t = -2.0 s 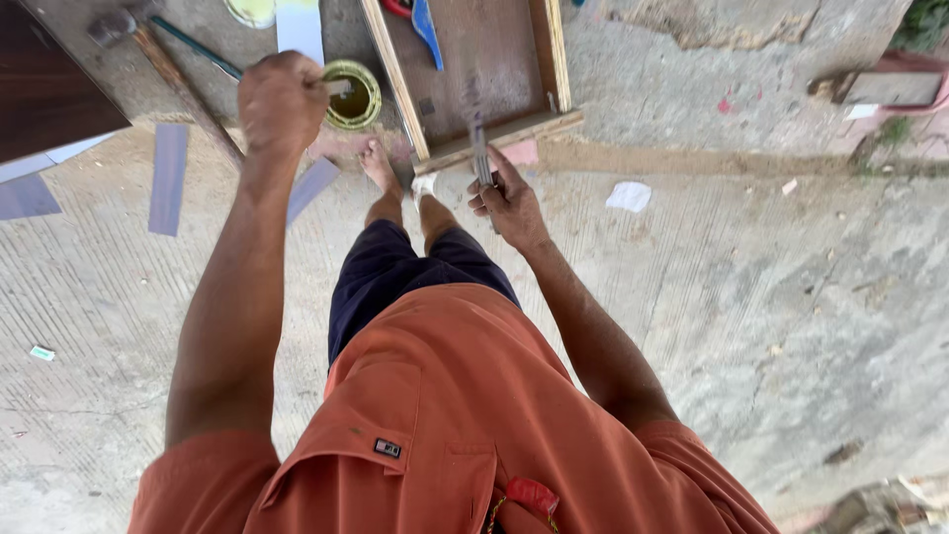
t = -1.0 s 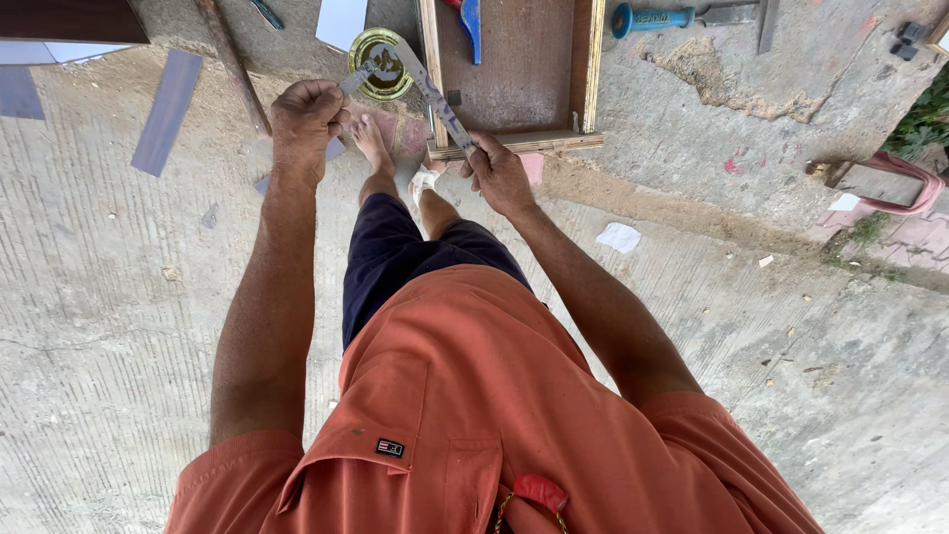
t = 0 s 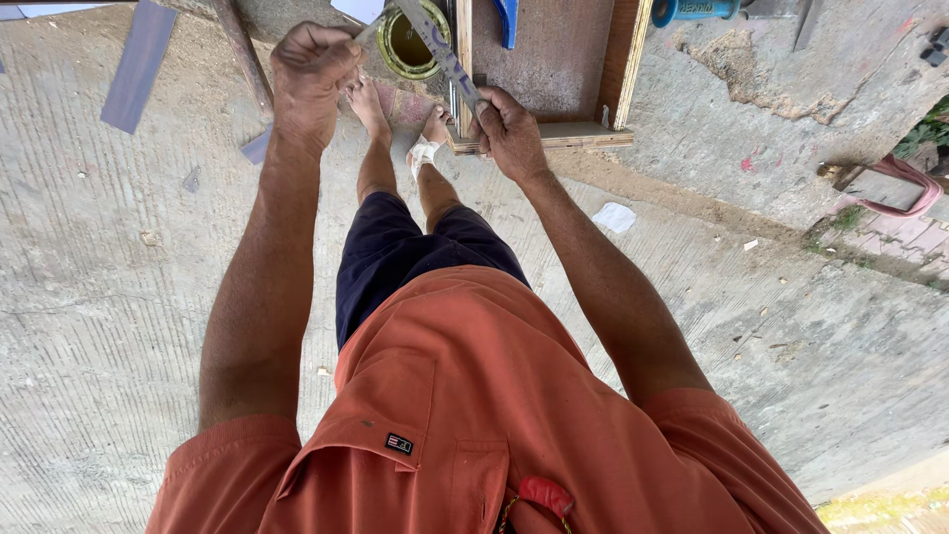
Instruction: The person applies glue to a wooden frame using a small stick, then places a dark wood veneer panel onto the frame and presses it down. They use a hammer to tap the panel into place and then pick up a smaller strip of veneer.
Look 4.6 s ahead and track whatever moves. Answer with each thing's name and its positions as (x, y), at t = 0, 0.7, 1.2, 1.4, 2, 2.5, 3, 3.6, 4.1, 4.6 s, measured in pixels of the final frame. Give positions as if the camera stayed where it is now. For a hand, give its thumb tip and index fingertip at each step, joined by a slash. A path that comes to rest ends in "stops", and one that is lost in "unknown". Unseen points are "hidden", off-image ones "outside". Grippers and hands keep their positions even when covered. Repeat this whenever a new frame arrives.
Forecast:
long narrow veneer strip: (442, 53) (419, 87) (416, 87) (418, 88) (432, 105) (451, 100) (460, 99) (437, 83) (437, 76) (440, 76)
small flat glue stick: (369, 30) (359, 61) (365, 58) (367, 57) (374, 53) (384, 28) (390, 13) (394, 24) (390, 24) outside
left hand: (363, 31)/(357, 31) (343, 60)/(350, 70) unknown
right hand: (478, 101)/(467, 93) (457, 131)/(448, 123) (459, 134)/(450, 128) (460, 134)/(450, 128) (459, 138)/(446, 137) (470, 125)/(458, 115) (467, 110)/(453, 103) (473, 141)/(464, 118) (472, 139)/(464, 113) (468, 124)/(455, 97)

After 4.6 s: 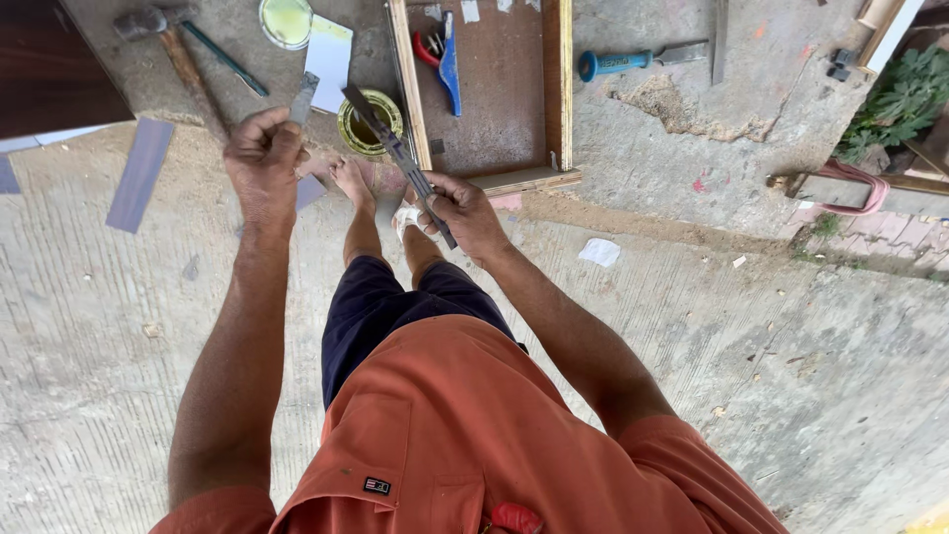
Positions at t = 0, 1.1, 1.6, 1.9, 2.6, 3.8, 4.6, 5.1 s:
long narrow veneer strip: (402, 159) (456, 115) (422, 117) (405, 115) (388, 116) (390, 114) stops
small flat glue stick: (302, 101) hidden (330, 114) (324, 128) (357, 114) (341, 62) (371, 113) (391, 155)
left hand: (296, 121)/(293, 110) (363, 97)/(361, 102) (308, 117)/(310, 116) (305, 133)/(309, 131) (336, 107)/(337, 108) (325, 61)/(328, 65) (359, 106)/(363, 109) (368, 135)/(372, 138)
right hand: (429, 195)/(416, 174) (476, 183)/(473, 162) (450, 173)/(447, 150) (433, 167)/(427, 144) (418, 166)/(414, 145) (419, 166)/(417, 146) (418, 168)/(423, 136) (417, 171)/(424, 136)

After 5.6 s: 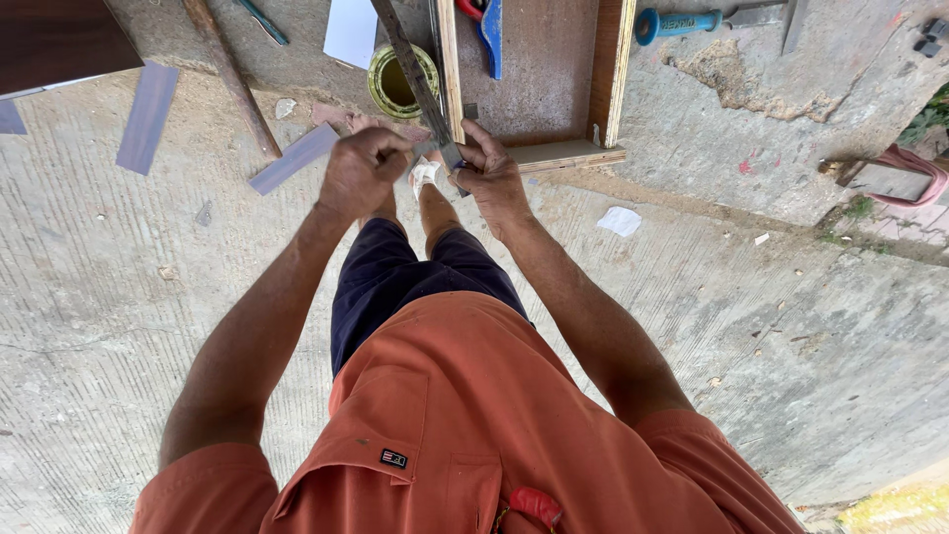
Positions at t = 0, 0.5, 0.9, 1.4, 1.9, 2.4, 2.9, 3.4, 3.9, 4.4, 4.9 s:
long narrow veneer strip: (418, 83) (419, 82) (422, 79) (425, 80) (424, 79) (423, 75) (422, 73) (424, 73) (442, 52) (486, 55) (434, 40)
small flat glue stick: (424, 148) (419, 132) (438, 156) (437, 152) (410, 117) (435, 151) (429, 141) (421, 112) (377, 65) (377, 74) (378, 81)
left hand: (398, 141)/(403, 144) (399, 142)/(398, 140) (410, 165)/(408, 162) (415, 144)/(418, 150) (395, 135)/(398, 135) (419, 158)/(410, 160) (417, 140)/(410, 145) (405, 132)/(408, 138) (357, 67)/(365, 66) (400, 53)/(401, 69) (344, 87)/(347, 81)
right hand: (453, 175)/(466, 124) (454, 169)/(467, 126) (456, 163)/(469, 123) (461, 162)/(475, 124) (463, 166)/(476, 125) (462, 164)/(475, 122) (463, 162)/(475, 120) (460, 163)/(474, 119) (474, 144)/(491, 96) (504, 149)/(525, 107) (465, 136)/(475, 96)

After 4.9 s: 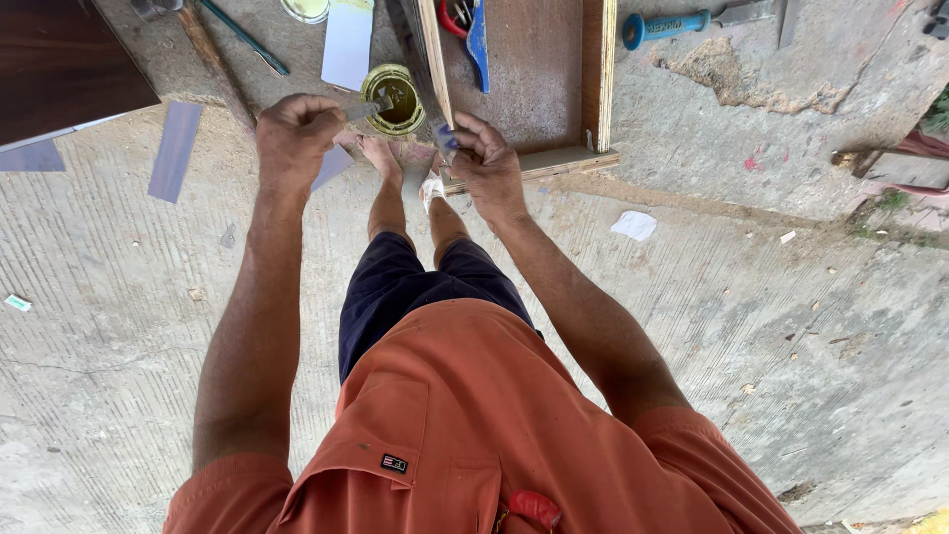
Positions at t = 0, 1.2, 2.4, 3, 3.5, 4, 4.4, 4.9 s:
long narrow veneer strip: (417, 67) (396, 72) (412, 67) (472, 148) (488, 131) (511, 104) (524, 114) (525, 105)
small flat glue stick: (366, 108) (407, 135) (410, 154) (441, 179) (438, 178) (457, 226) (455, 243) (460, 205)
left hand: (335, 116)/(337, 111) (382, 147)/(382, 147) (393, 170)/(383, 169) (400, 183)/(404, 173) (414, 191)/(422, 185) (434, 212)/(440, 205) (432, 230)/(438, 221) (421, 210)/(424, 201)
right hand: (451, 155)/(460, 116) (436, 152)/(446, 117) (447, 105)/(423, 77) (490, 145)/(459, 102) (510, 131)/(471, 91) (524, 118)/(480, 78) (533, 118)/(487, 76) (534, 118)/(490, 74)

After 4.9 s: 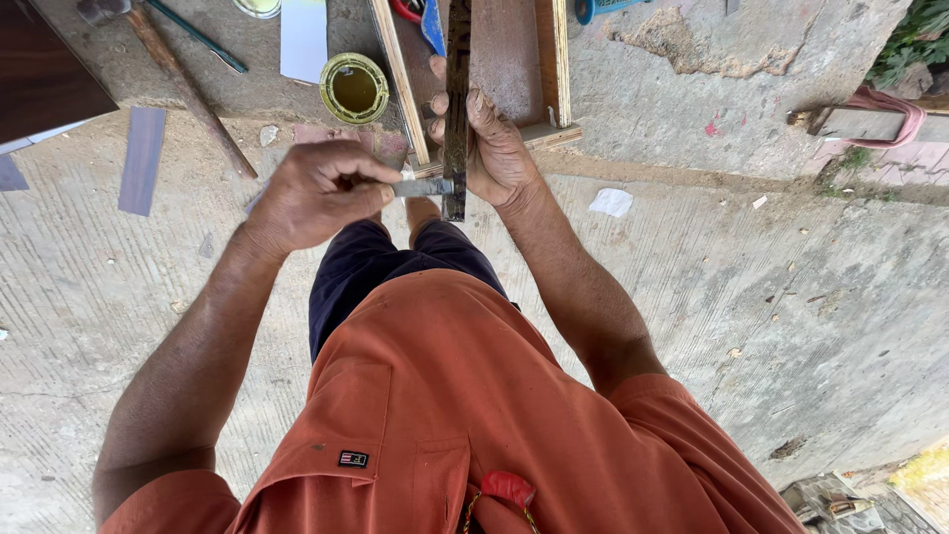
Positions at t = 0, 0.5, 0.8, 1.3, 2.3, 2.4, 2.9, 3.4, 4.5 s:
long narrow veneer strip: (458, 86) (464, 80) (473, 67) (466, 64) (467, 65) (468, 61) (462, 51) stops
small flat glue stick: (421, 187) (403, 231) (371, 196) (379, 202) (389, 206) (390, 205) (363, 154) (345, 84) (327, 71)
open glue can: (353, 90) (353, 90) (353, 90) (353, 90) (353, 90) (353, 90) (353, 90) (353, 90) (374, 108)
left hand: (385, 195)/(387, 186) (377, 214)/(377, 215) (350, 202)/(353, 192) (361, 209)/(364, 201) (372, 213)/(373, 206) (372, 212)/(373, 205) (340, 162)/(344, 159) (330, 64)/(331, 79) (297, 74)/(299, 61)
right hand: (481, 100)/(438, 62) (489, 98)/(453, 63) (488, 90)/(476, 59) (474, 47)/(462, 30) (474, 48)/(471, 30) (476, 51)/(472, 34) (497, 67)/(492, 41) (389, 143)/(407, 64) (356, 141)/(406, 56)

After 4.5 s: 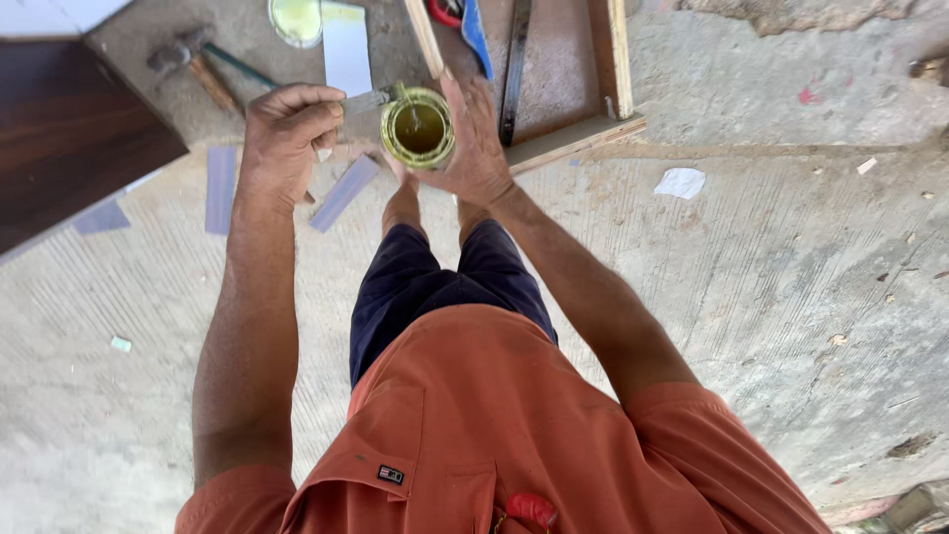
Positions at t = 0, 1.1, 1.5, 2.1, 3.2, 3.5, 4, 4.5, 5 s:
small flat glue stick: (365, 101) (343, 17) outside (357, 21) outside outside outside (376, 21) (359, 6)
open glue can: (417, 128) (437, 139) (432, 140) (445, 140) (457, 133) (454, 133) (459, 132) (466, 136) (485, 140)
left hand: (335, 108)/(336, 95) outside outside (337, 4)/outside outside outside outside (364, 28)/(367, 13) (349, 16)/(354, 4)
right hand: (401, 167)/(446, 72) (406, 167)/(457, 93) (400, 170)/(450, 95) (416, 169)/(471, 93) (430, 157)/(483, 86) (427, 158)/(478, 87) (427, 153)/(489, 83) (433, 160)/(505, 94) (450, 159)/(516, 98)

